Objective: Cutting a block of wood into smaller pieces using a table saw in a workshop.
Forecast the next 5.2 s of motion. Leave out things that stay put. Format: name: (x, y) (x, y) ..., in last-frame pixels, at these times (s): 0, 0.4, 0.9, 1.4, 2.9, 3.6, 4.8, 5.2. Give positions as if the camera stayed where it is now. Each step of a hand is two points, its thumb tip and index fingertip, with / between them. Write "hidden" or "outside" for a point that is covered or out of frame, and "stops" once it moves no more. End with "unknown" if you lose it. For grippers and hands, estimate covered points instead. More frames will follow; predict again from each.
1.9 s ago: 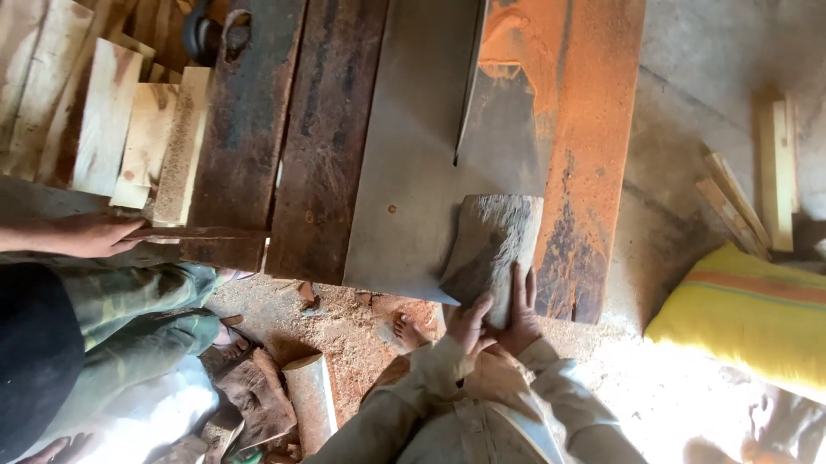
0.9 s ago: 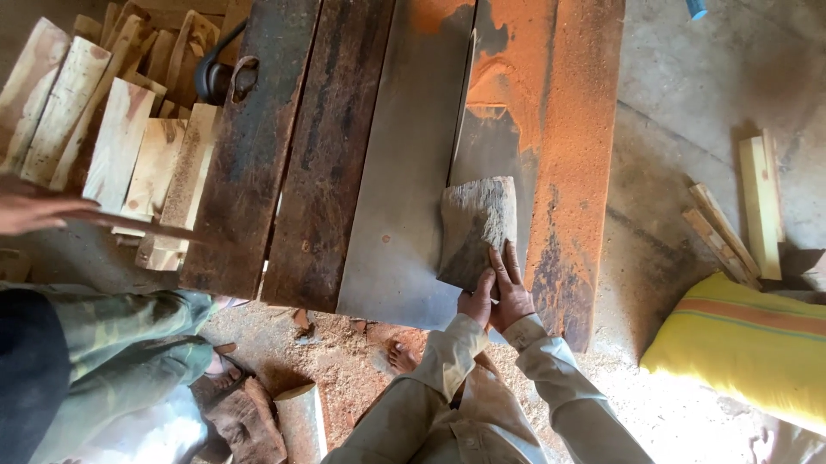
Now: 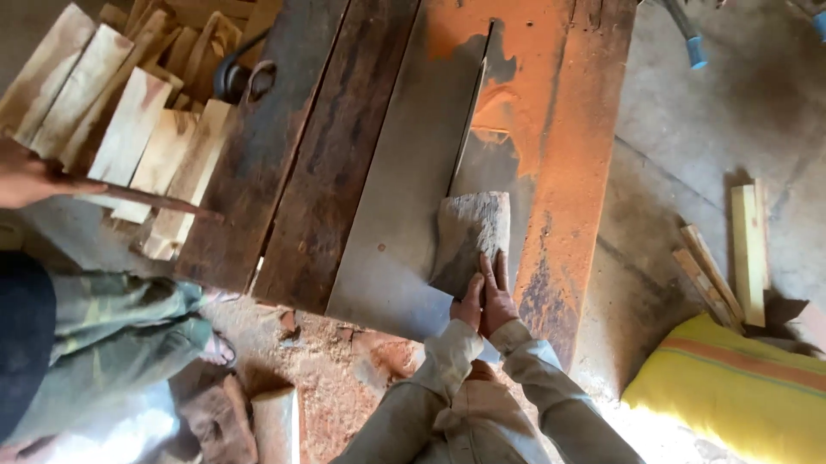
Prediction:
gray bark-covered wood block: (471, 241) (471, 237) (473, 231) (475, 226) (478, 209) (480, 201) (484, 180) (487, 168)
left hand: (480, 273)/(466, 293) (488, 266)/(474, 286) (490, 257)/(475, 280) (492, 249)/(476, 274) (493, 231)/(475, 257) (496, 223)/(478, 248) (500, 201)/(482, 227) (501, 186)/(485, 215)
right hand: (481, 306)/(485, 251) (485, 295)/(484, 245) (481, 290)/(486, 239) (481, 286)/(488, 234) (486, 267)/(492, 216) (490, 258)/(495, 208) (496, 235)/(500, 187) (500, 223)/(502, 176)

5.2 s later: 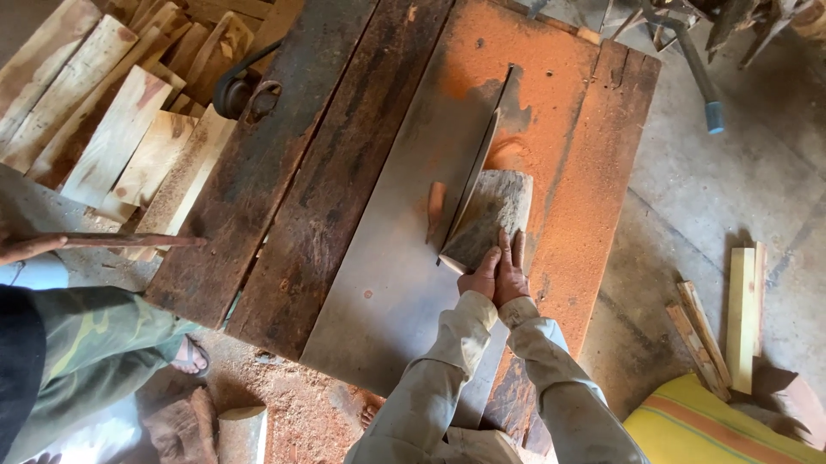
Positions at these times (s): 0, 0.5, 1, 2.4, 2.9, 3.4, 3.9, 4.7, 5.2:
gray bark-covered wood block: (489, 219) (493, 207) (502, 182) (481, 370) (430, 378) (425, 361) (430, 359) (467, 345) (475, 330)
left hand: (502, 245)/(482, 266) (507, 228)/(486, 252) (517, 198)/(496, 231) (476, 412)/(469, 410) (400, 390)/(412, 399) (399, 430)/(400, 438) (374, 367)/(376, 363) (449, 411)/(454, 397) (468, 387)/(473, 382)
right hand: (497, 276)/(503, 229) (499, 259)/(506, 215) (503, 238)/(512, 191) (517, 342)/(533, 326) (449, 359)/(478, 320) (437, 417)/(469, 364) (465, 394)/(470, 396) (476, 356)/(496, 338) (487, 324)/(513, 316)

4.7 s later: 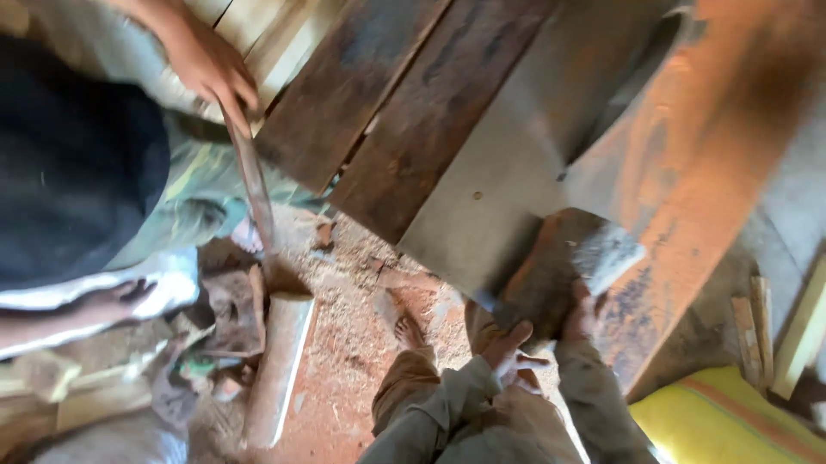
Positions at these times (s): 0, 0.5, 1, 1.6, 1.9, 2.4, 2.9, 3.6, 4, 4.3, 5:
gray bark-covered wood block: (565, 275) (584, 259) (577, 242) (583, 230) (583, 226) (583, 223) (588, 216) (589, 210) (593, 209) (594, 206) (604, 195)
left hand: (536, 332)/(533, 323) (569, 311)/(559, 312) (555, 286)/(551, 298) (559, 271)/(555, 284) (562, 267)/(544, 274) (560, 264)/(550, 272) (564, 255)/(569, 281) (564, 254)/(565, 269) (562, 251)/(568, 270) (568, 247)/(566, 268) (587, 238)/(580, 253)
right hand: (577, 286)/(597, 274) (607, 253)/(631, 253) (588, 239)/(617, 243) (597, 227)/(624, 234) (598, 222)/(624, 230) (602, 219)/(626, 226) (608, 213)/(630, 221) (614, 209)/(634, 219) (614, 209)/(636, 218) (618, 206)/(638, 216) (625, 200)/(644, 208)

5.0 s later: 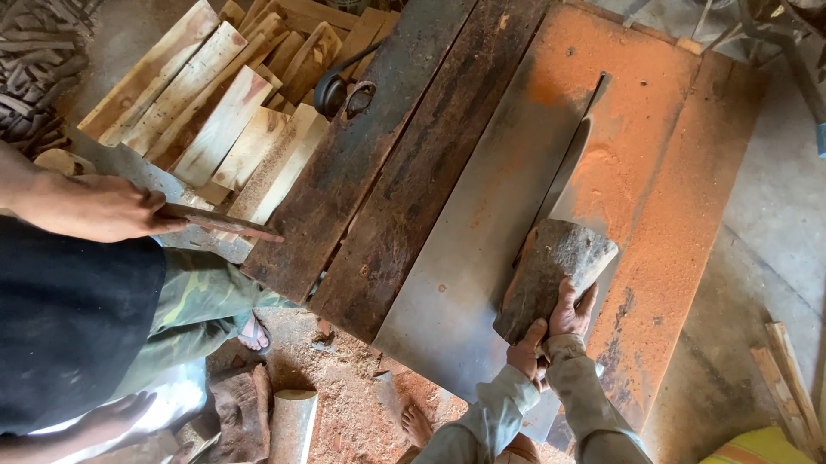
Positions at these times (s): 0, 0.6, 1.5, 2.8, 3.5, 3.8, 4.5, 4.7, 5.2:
gray bark-covered wood block: (555, 277) (557, 273) (558, 271) (561, 260) (567, 251) (570, 246) (575, 233) (577, 230) (579, 223)
left hand: (545, 320)/(547, 333) (550, 317)/(546, 331) (539, 313)/(548, 327) (546, 300)/(552, 312) (550, 290)/(555, 304) (552, 285)/(559, 299) (558, 270)/(561, 285) (558, 266)/(557, 284) (564, 261)/(556, 280)
right hand: (569, 283)/(596, 285) (571, 279)/(599, 281) (572, 278)/(598, 279) (577, 263)/(603, 266) (581, 253)/(608, 256) (583, 248)/(610, 252) (589, 234)/(614, 238) (589, 229)/(616, 235) (594, 223)/(619, 228)

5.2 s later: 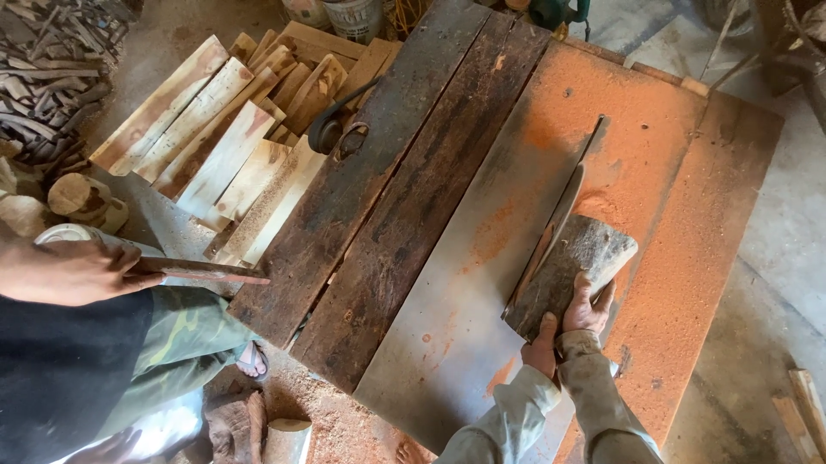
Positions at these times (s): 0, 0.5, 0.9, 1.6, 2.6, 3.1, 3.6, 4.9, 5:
gray bark-covered wood block: (570, 273) (573, 266) (575, 258) (572, 242) (530, 445) (505, 448) (492, 440) (548, 460) (548, 456)
left hand: (552, 315)/(547, 330) (555, 304)/(538, 335) (558, 292)/(542, 324) (551, 273)/(559, 289) outside (457, 419)/(428, 408) (447, 449)/(429, 438) outside outside
right hand: (584, 277)/(613, 280) (587, 268)/(616, 273) (591, 256)/(618, 264) (626, 205)/(629, 195) (599, 455)/(607, 448) (596, 457)/(591, 438) outside outside outside

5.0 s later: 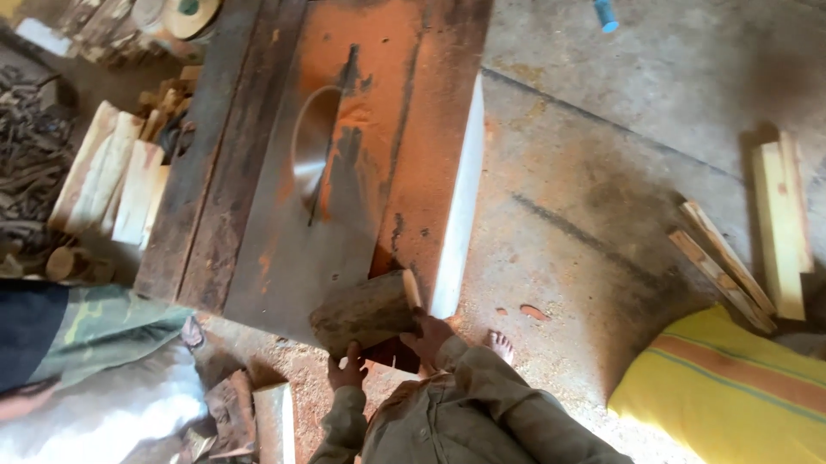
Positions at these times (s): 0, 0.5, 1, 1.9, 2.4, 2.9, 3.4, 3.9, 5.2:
gray bark-covered wood block: (366, 312) (357, 315) (295, 297) (311, 307) (306, 310) (354, 293) (355, 265) (358, 247) (363, 226)
left hand: (357, 345)/(342, 346) (332, 333)/(320, 330) (263, 316)/(250, 281) (287, 368)/(289, 332) (286, 335)/(279, 317) (341, 322)/(343, 324) (344, 268)/(349, 288) (367, 241)/(365, 267) (368, 227)/(369, 256)
right hand: (401, 335)/(412, 307) (382, 340)/(404, 311) (374, 336)/(387, 313) (319, 338)/(355, 324) (305, 352)/(296, 297) (355, 332)/(344, 273) (368, 303)/(358, 246) (369, 268)/(355, 232) (367, 249)/(359, 210)

